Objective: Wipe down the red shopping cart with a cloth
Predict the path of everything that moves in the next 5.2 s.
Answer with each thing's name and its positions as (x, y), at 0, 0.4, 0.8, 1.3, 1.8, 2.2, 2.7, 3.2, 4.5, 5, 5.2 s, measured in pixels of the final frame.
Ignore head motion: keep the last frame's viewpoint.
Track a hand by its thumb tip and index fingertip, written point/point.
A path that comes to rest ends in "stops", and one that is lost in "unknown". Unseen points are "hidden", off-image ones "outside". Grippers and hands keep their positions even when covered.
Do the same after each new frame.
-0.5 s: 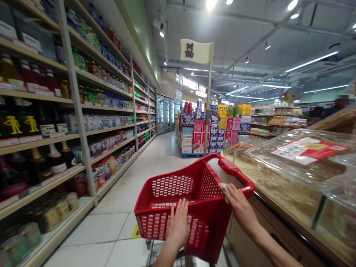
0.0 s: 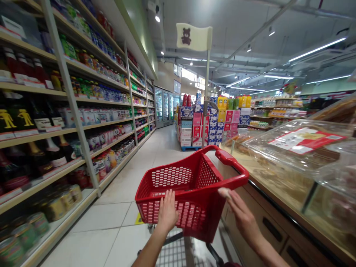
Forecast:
small white cloth: (224, 193) (214, 200) (195, 207) (177, 196) (148, 203) (154, 201) (175, 202) (192, 222) (222, 188) (241, 169) (217, 179)
left hand: (173, 210)/(173, 191) (166, 210)/(166, 193) (161, 216)/(165, 196) (148, 218)/(151, 198) (129, 227)/(138, 206) (135, 218)/(141, 204) (155, 211)/(162, 198) (163, 215)/(169, 197) (182, 210)/(187, 190) stops
right hand: (232, 206)/(225, 196) (222, 212)/(214, 202) (200, 217)/(192, 208) (183, 213)/(175, 204) (151, 223)/(144, 216) (158, 222)/(150, 214) (177, 220)/(170, 211) (193, 224)/(185, 216) (232, 203)/(224, 194) (244, 183)/(235, 173) (230, 186)/(218, 180)

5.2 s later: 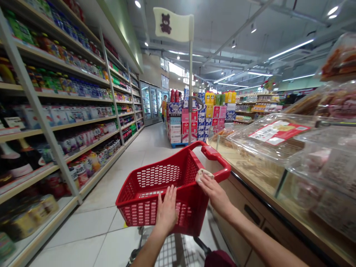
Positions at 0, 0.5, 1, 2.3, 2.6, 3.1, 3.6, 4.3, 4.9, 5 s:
small white cloth: (203, 177) (212, 169) (224, 169) hidden (211, 171) (224, 166) (219, 171) (205, 175) (229, 163) (218, 168)
right hand: (215, 182)/(204, 177) (220, 178)/(211, 171) (227, 173)/(219, 167) unknown

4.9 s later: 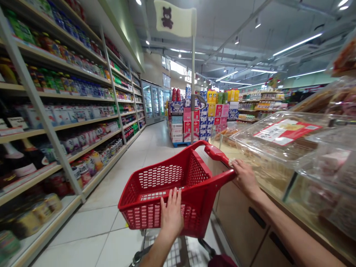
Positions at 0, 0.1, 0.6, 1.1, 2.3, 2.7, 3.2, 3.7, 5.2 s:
red shopping cart: (174, 189) (173, 191) (174, 188) (176, 188) (174, 190) (171, 193) (174, 188) (176, 187) (177, 183)
small white cloth: (232, 164) (220, 169) (217, 168) (231, 162) (206, 172) (193, 178) (176, 200) (184, 211) (188, 223)
left hand: (176, 215)/(179, 191) (176, 215)/(179, 191) (171, 213)/(173, 190) (171, 215)/(172, 192) (171, 217)/(171, 196) (170, 232)/(171, 203) (172, 236)/(173, 210) (168, 238)/(172, 213) (171, 221)/(178, 207)
right hand: (230, 173)/(222, 166) (226, 176)/(217, 170) (223, 179)/(214, 174) (228, 175)/(220, 169) (207, 181)/(199, 176) (197, 185)/(190, 181) (182, 202)/(176, 199) (188, 218)/(181, 214) (194, 228)/(186, 224)

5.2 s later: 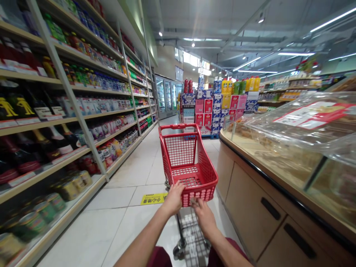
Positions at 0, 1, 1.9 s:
small white cloth: (195, 202) (211, 189) (213, 189)
left hand: (178, 197)/(185, 187) (183, 202)/(186, 187) (180, 206)/(184, 190)
right hand: (200, 206)/(192, 202) (217, 205)/(209, 196) (218, 201)/(213, 193)

